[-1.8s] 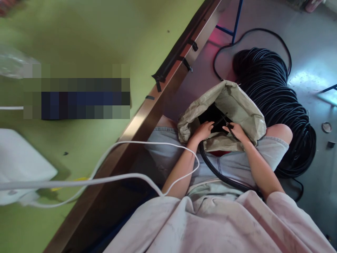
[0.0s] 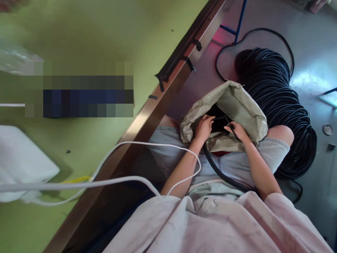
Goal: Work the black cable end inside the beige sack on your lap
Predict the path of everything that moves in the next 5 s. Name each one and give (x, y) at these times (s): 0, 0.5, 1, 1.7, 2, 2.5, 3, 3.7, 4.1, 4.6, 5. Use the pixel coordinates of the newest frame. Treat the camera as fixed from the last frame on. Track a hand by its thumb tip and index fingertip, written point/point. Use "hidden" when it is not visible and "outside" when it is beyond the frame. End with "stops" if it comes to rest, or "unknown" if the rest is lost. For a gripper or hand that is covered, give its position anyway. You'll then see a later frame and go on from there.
right hand: (225, 127)/(227, 127) (225, 125)/(228, 126) (224, 127)/(229, 126) (225, 126)/(230, 122) stops

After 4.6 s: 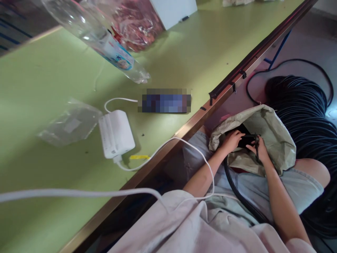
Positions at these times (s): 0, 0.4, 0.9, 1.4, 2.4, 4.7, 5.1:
black cable: (231, 183) (230, 183) (229, 182) (228, 180) (229, 180) (248, 179) (227, 177)
black-handled scissors: (256, 143) (256, 143) (257, 145) (256, 143) (256, 143) (250, 140) (250, 141)
left hand: (240, 138)/(246, 135) (241, 138)/(246, 136) (240, 139)/(245, 136) (239, 138)/(244, 135) (238, 137)/(244, 135) (240, 135)/(242, 131) (233, 136)/(235, 135)
right hand: (248, 144)/(255, 135) (247, 144)/(253, 137) (248, 143)/(251, 141) (247, 143)/(255, 136) (248, 143)/(257, 133) (243, 141)/(248, 133) (244, 144)/(251, 133)

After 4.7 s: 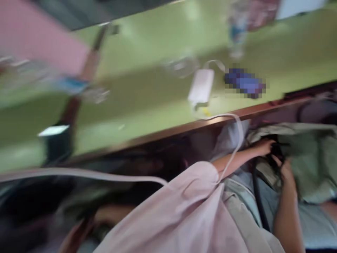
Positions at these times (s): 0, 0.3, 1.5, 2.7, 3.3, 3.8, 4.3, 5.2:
black cable: (256, 190) (239, 173) (241, 173) (242, 172) (238, 172) stops
black-handled scissors: (280, 159) (278, 159) (280, 161) (280, 161) (277, 160) (274, 160) (272, 164) (272, 163)
left hand: (272, 147)/(277, 146) (266, 144)/(266, 144) (266, 146)/(270, 145) (268, 145)/(270, 143) (266, 153)/(269, 152) (262, 153)/(265, 152) (263, 154)/(265, 152) (263, 152)/(265, 149)
right hand: (273, 155)/(280, 151) (272, 157)/(284, 153) (272, 157)/(290, 153) (271, 158)/(288, 155) (268, 158)/(284, 154) (266, 160)/(280, 155) (268, 165)/(276, 162) (268, 163)/(267, 164)

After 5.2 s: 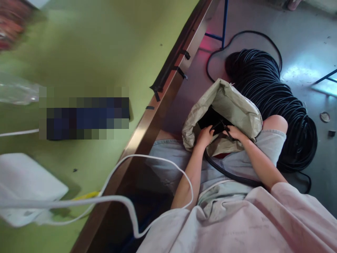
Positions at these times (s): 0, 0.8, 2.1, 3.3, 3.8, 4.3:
right hand: (223, 132)/(224, 132) (223, 132)/(224, 133) (220, 129)/(224, 131) (219, 129)/(225, 132) (219, 130)/(224, 121) (219, 128)/(223, 121)

